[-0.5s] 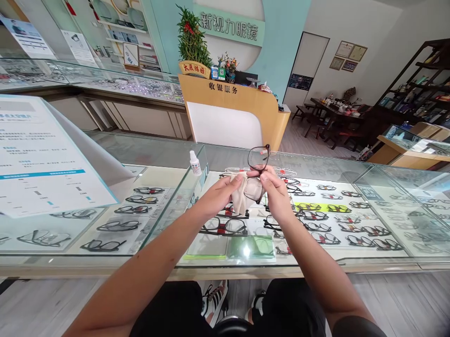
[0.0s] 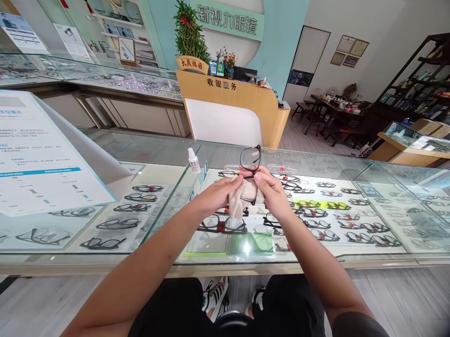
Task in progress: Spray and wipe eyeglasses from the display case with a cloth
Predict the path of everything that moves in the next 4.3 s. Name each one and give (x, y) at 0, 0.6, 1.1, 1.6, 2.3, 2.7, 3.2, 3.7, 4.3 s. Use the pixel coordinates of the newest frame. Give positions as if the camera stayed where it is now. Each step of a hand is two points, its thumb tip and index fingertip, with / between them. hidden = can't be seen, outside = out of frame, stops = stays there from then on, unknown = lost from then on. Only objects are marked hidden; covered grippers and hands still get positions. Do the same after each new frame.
beige cleaning cloth: (240, 195) (241, 192) (241, 192) (241, 192) (246, 188) (247, 190) (242, 193) (249, 189) (241, 194)
left hand: (245, 176)/(248, 188) (242, 181)/(247, 193) (248, 178)/(245, 192) (253, 183)/(245, 188) (257, 193)/(255, 184) (257, 189)/(256, 177) (248, 174)/(247, 181) (257, 191)/(258, 184) (249, 175)/(249, 178)
right hand: (255, 175)/(239, 178) (257, 175)/(242, 179) (254, 175)/(240, 180) (251, 177)/(240, 187) (258, 172)/(246, 172) (256, 173)/(243, 172) (251, 178)/(238, 184) (260, 171)/(246, 173) (251, 177)/(244, 195)

